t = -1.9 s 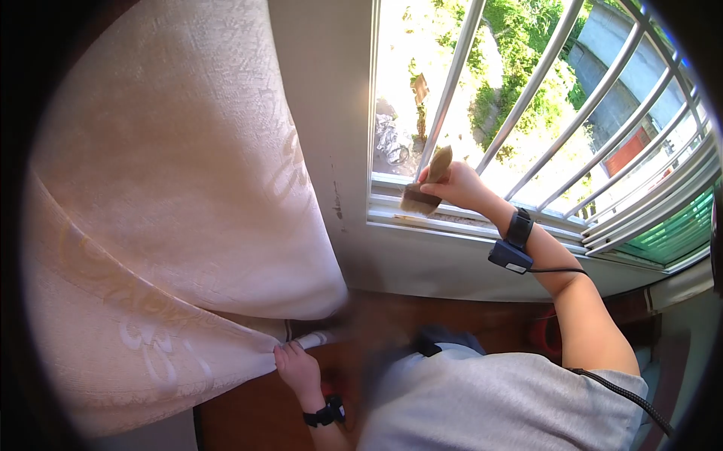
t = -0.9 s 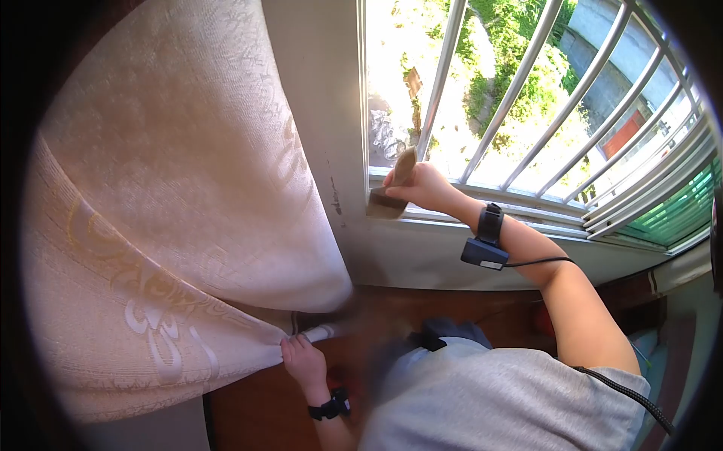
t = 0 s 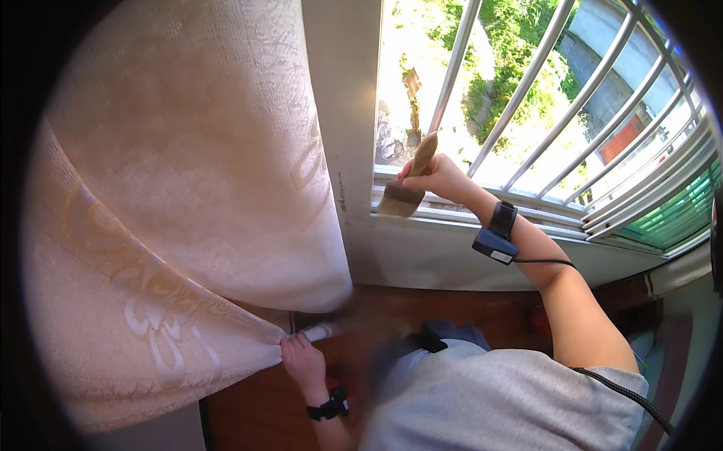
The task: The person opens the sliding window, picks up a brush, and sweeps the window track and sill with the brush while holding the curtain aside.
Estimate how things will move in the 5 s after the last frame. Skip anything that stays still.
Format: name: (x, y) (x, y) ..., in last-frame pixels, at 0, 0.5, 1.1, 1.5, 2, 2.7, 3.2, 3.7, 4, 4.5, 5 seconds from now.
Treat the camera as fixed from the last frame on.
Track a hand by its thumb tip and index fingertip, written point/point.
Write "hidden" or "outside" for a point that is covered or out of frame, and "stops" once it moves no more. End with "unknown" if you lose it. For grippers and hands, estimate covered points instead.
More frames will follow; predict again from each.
wooden-handled paintbrush: (410, 184) (413, 201) (404, 185) (397, 187) (400, 191) (484, 202) (543, 200) (506, 191) (475, 188) (403, 165) (400, 168)
pale pink patterned curtain: (183, 220) (184, 221) (186, 213) (184, 221) (174, 215) (165, 213) (173, 222) (166, 234) (167, 247) stops
left hand: (307, 340)/(305, 336) (306, 338)/(306, 334) (313, 333)/(314, 329) (311, 339)/(311, 336) (309, 341)/(308, 337) (309, 339)/(308, 336) (312, 338)/(309, 333) (315, 340)/(311, 338) (322, 342)/(319, 341) unknown
right hand: (408, 185)/(406, 179) (415, 204)/(414, 196) (406, 189)/(403, 182) (402, 191)/(400, 184) (407, 195)/(404, 188) (487, 206)/(482, 200) (544, 199)/(545, 194) (504, 194)/(505, 186) (473, 193)/(473, 184) (404, 170)/(405, 163) (400, 173)/(402, 166)

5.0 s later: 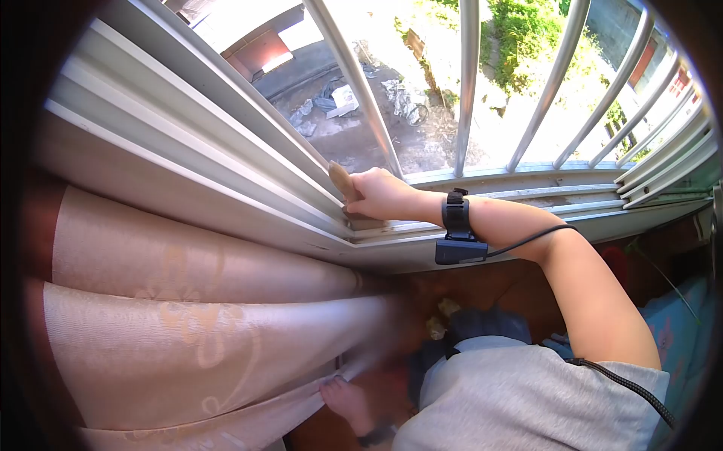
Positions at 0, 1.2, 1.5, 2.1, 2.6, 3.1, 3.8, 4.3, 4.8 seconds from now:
wooden-handled paintbrush: (355, 201) (384, 195) (359, 200) (351, 205) (344, 212) (346, 216) (346, 210) (344, 211) (352, 204)
pale pink patterned curtain: (186, 321) (184, 317) (185, 318) (188, 312) (184, 309) (183, 308) (184, 306) (179, 302) (178, 301)
right hand: (354, 207)/(358, 196) (383, 207)/(376, 200) (358, 206)/(358, 192) (354, 219)/(349, 207) (346, 220)/(345, 208) (352, 222)/(347, 207) (351, 219)/(345, 208) (347, 219)/(348, 205) (350, 211)/(349, 200)

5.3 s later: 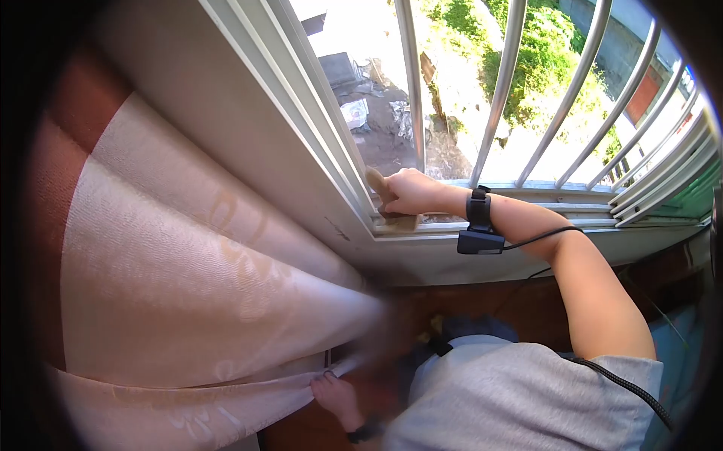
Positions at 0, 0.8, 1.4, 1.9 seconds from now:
right hand: (389, 206)/(391, 195) (391, 207)/(386, 199) (383, 204)/(384, 194) (377, 209)/(375, 198)

